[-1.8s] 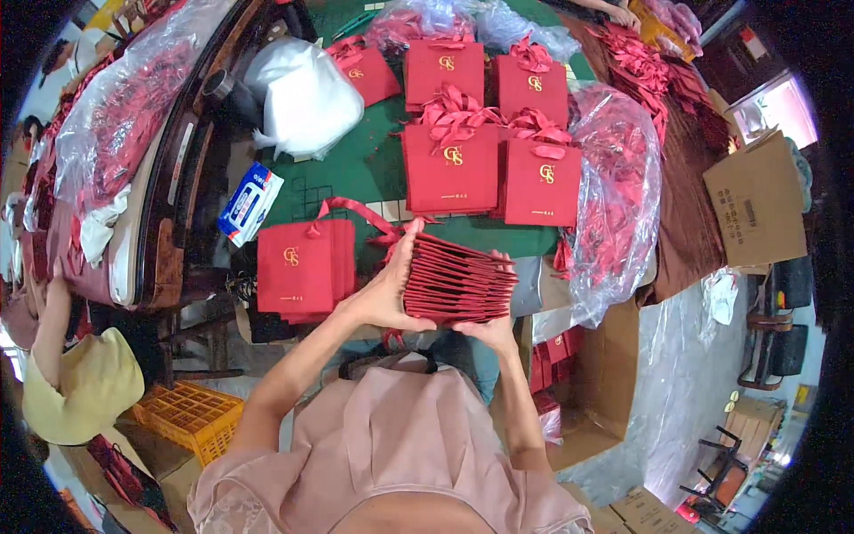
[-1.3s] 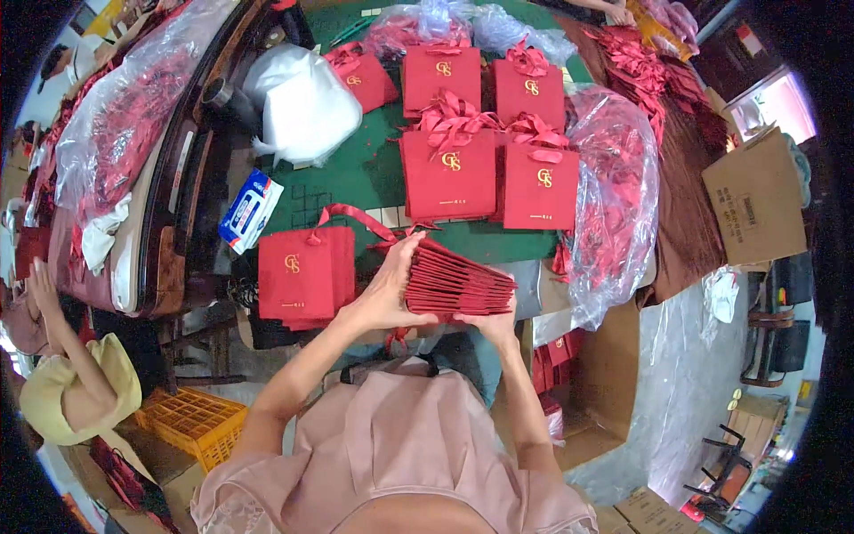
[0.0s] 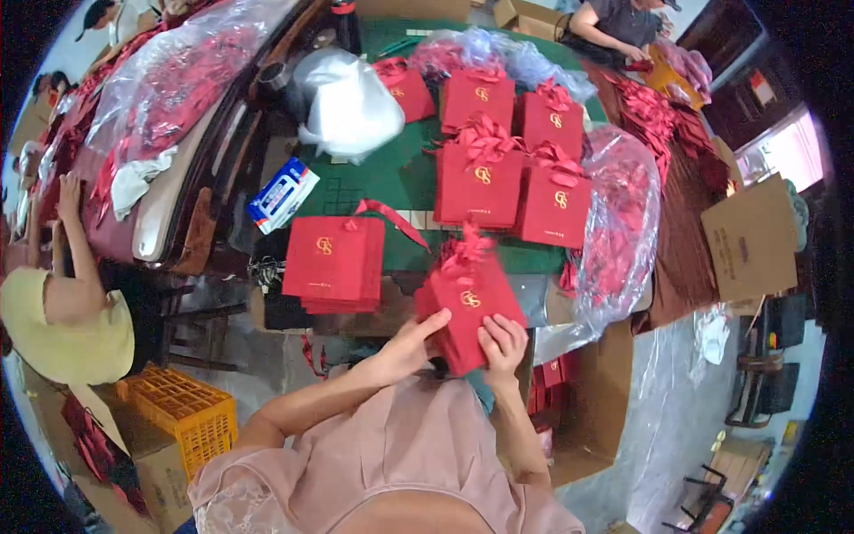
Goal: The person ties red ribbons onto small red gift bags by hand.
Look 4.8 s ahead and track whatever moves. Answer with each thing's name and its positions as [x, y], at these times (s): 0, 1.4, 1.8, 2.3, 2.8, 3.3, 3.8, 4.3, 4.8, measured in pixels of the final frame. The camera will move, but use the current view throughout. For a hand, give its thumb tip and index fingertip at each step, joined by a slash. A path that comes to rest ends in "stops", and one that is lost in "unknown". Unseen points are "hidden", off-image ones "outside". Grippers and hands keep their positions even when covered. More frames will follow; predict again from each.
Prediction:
thick stack of red gift bags: [470, 307] [408, 201] [450, 169] [435, 160] [385, 155] [389, 166] [396, 164] [396, 156] [397, 156]
bundle of white plastic bags: [350, 105] [350, 105] [345, 100] [344, 98] [326, 101] [321, 103] [329, 98] stops
left hand: [448, 319]/[457, 307] [383, 182]/[376, 165] [396, 148]/[402, 108] [374, 123]/[376, 119] [331, 123]/[330, 119] [325, 131]/[324, 129] [383, 188]/[391, 159] [379, 185]/[388, 158] [382, 156]/[395, 142]
right hand: [481, 341]/[480, 331] [443, 202]/[454, 196] [483, 172]/[488, 166] [464, 154]/[471, 159] [407, 150]/[413, 155] [405, 159]/[419, 166] [407, 162]/[434, 166] [397, 176]/[413, 147] [400, 175]/[413, 151]

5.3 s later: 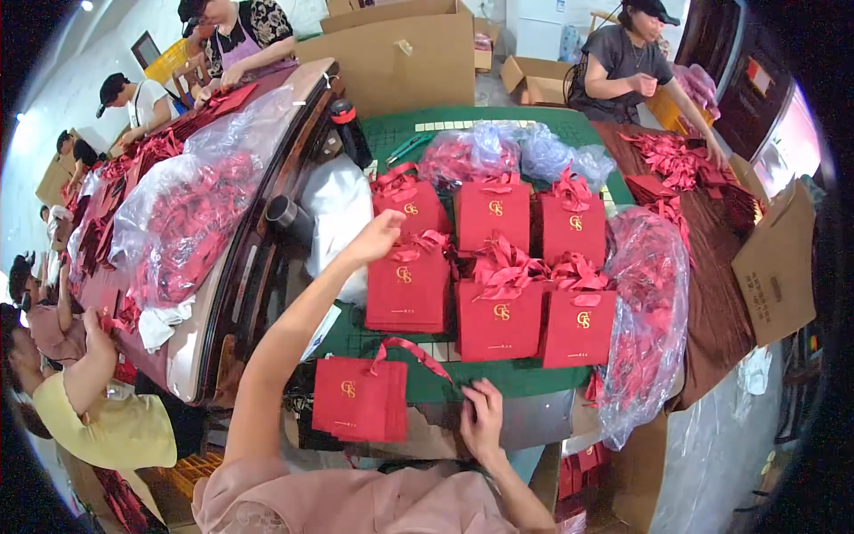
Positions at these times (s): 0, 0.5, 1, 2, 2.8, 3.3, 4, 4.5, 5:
small stack of red gift bags: [411, 207] [411, 207] [414, 210] [422, 210] [399, 161] [468, 398] [466, 446] [461, 426] [475, 429]
left hand: [401, 233]/[405, 222] [387, 218]/[391, 227] [399, 220]/[395, 229] [410, 217]/[402, 213] [418, 168]/[377, 148] [476, 383]/[464, 356] [460, 425]/[446, 405] [462, 426]/[417, 385] [466, 429]/[445, 397]
right hand: [468, 403]/[468, 389] [480, 421]/[478, 410] [478, 421]/[477, 411] [479, 427]/[476, 414] [485, 417]/[483, 406] [525, 420]/[537, 390] [488, 450]/[506, 424] [487, 432]/[507, 405] [500, 437]/[522, 411]

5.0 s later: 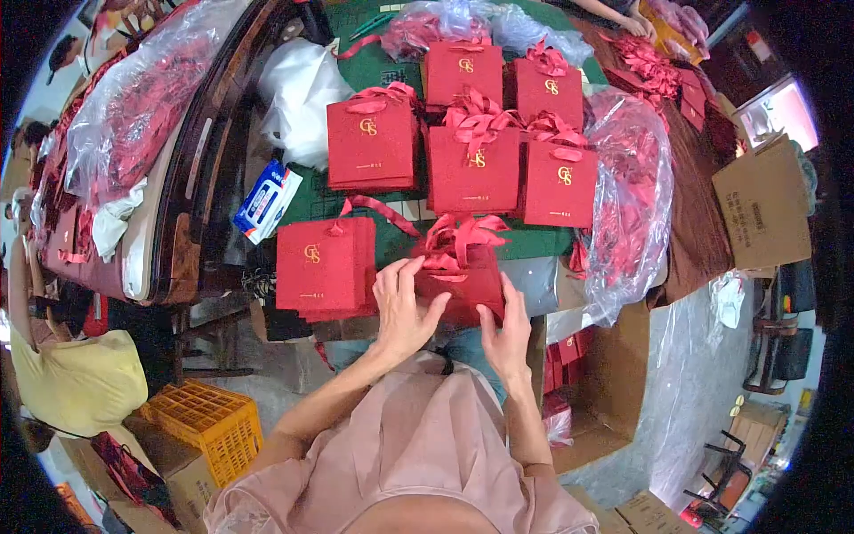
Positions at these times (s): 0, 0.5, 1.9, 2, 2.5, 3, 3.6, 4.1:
small stack of red gift bags: [458, 280] [459, 287] [457, 304] [458, 304] [460, 306] [468, 296] [459, 279] [483, 279]
left hand: [445, 295]/[419, 257] [437, 293]/[431, 292] [439, 327]/[439, 307] [434, 324]/[432, 312] [381, 291]/[385, 271] [417, 313]/[372, 262] [412, 277]/[381, 225] [362, 222]/[349, 215]
right hand: [483, 305]/[506, 272] [487, 321]/[490, 291] [500, 333]/[489, 307] [504, 332]/[492, 307] [502, 336]/[490, 314] [499, 319]/[514, 292] [481, 297]/[487, 274] [504, 303]/[519, 279]

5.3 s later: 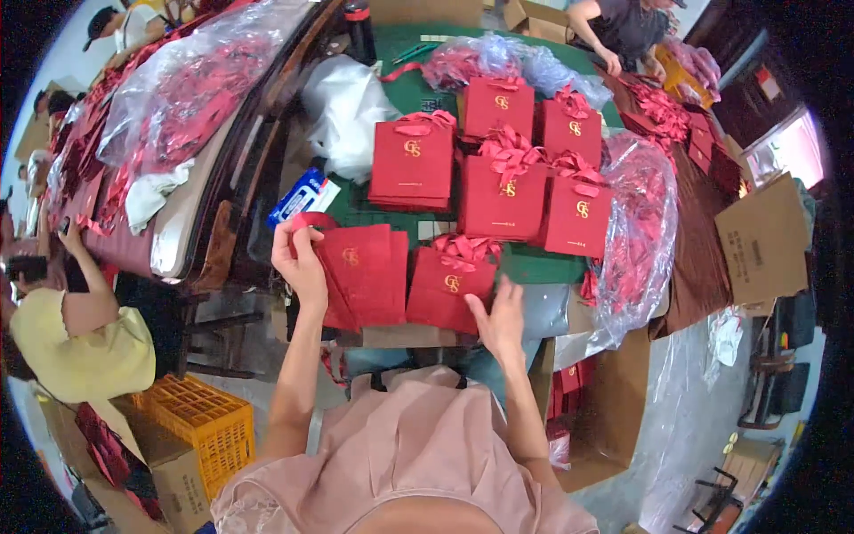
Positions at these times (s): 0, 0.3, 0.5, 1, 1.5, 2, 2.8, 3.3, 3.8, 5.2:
single red gift bag with ribbon: [331, 276] [331, 301] [350, 317] [469, 374] [481, 352] [488, 339] [505, 332] [498, 329] [522, 326] [516, 318]
left hand: [300, 224]/[308, 225] [303, 257]/[304, 253] [334, 273]/[331, 269] [460, 359]/[466, 321] [466, 343]/[465, 334] [470, 333]/[478, 326] [501, 331]/[504, 326] [509, 308]/[504, 301] [531, 295]/[536, 278] [493, 357]/[503, 332]
right hand: [472, 296]/[504, 275] [386, 350]/[398, 294] [357, 340]/[360, 303] [489, 380]/[496, 354] [495, 375]/[509, 355] [516, 333]/[512, 329] [515, 310]/[512, 313] [516, 349]/[525, 334] [547, 309]/[547, 315] [526, 323]/[530, 317]

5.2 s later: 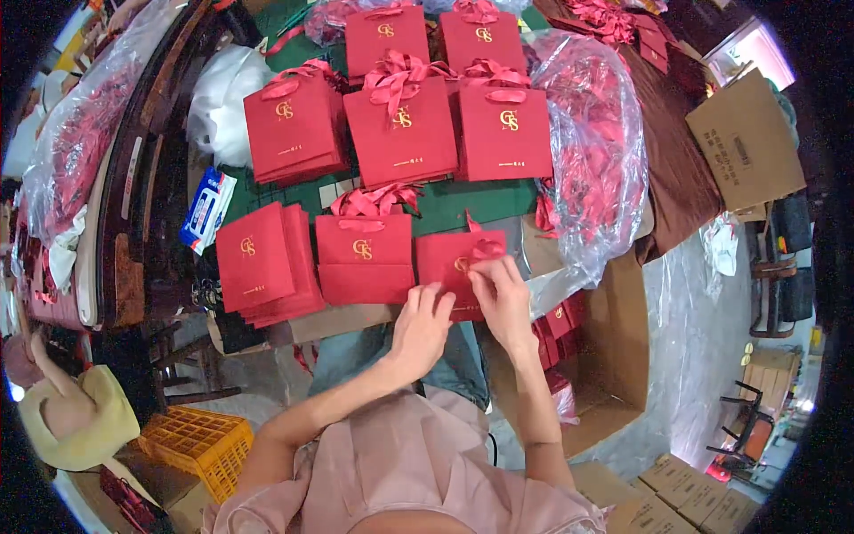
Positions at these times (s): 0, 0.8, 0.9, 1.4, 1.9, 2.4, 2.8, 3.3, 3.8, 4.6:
single red gift bag with ribbon: [460, 272] [477, 276] [479, 278] [481, 282] [480, 281] [480, 283] [477, 286] [480, 288] [478, 285] [475, 303]
left hand: [447, 322]/[450, 292] [441, 273]/[447, 234] [446, 273]/[448, 237] [453, 270]/[455, 251] [456, 274]/[462, 263] [456, 278]/[462, 268] [452, 275]/[457, 265] [447, 276]/[447, 264] [454, 280]/[459, 271] [468, 299]/[470, 289]
right hand: [474, 276]/[478, 267] [470, 268]/[473, 260] [471, 265]/[476, 259] [471, 272]/[479, 268] [470, 276]/[480, 273] [473, 279]/[479, 278] [467, 282]/[475, 280] [471, 288]/[479, 285] [467, 284]/[476, 282] [485, 278]/[481, 276]

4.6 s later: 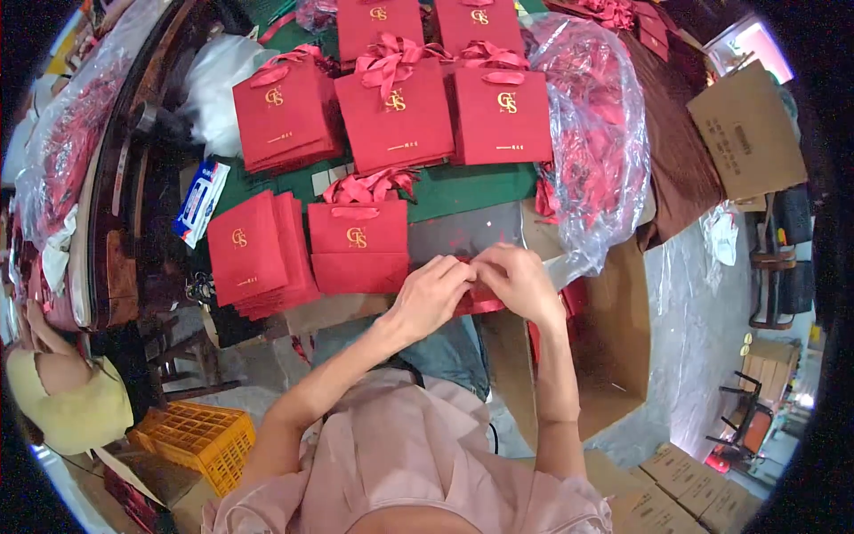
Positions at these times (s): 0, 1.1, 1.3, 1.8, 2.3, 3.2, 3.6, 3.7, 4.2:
single red gift bag with ribbon: [474, 291] [465, 300] [466, 302] [470, 303] [472, 302] [452, 272] [445, 283] [440, 273] [469, 276]
left hand: [467, 287]/[468, 276] [459, 273]/[454, 264] [465, 260]/[455, 256] [467, 246]/[460, 241] [478, 257]/[476, 252] [448, 297]/[450, 278] [437, 309]/[441, 291] [436, 300]/[439, 281] [475, 310]/[488, 270]
right hand: [484, 265]/[480, 263] [486, 243]/[498, 243] [486, 244]/[495, 240] [488, 239]/[490, 237] [490, 246]/[486, 242] [527, 220]/[517, 216] [542, 210]/[533, 206] [553, 220]/[553, 206] [548, 230]/[549, 225]

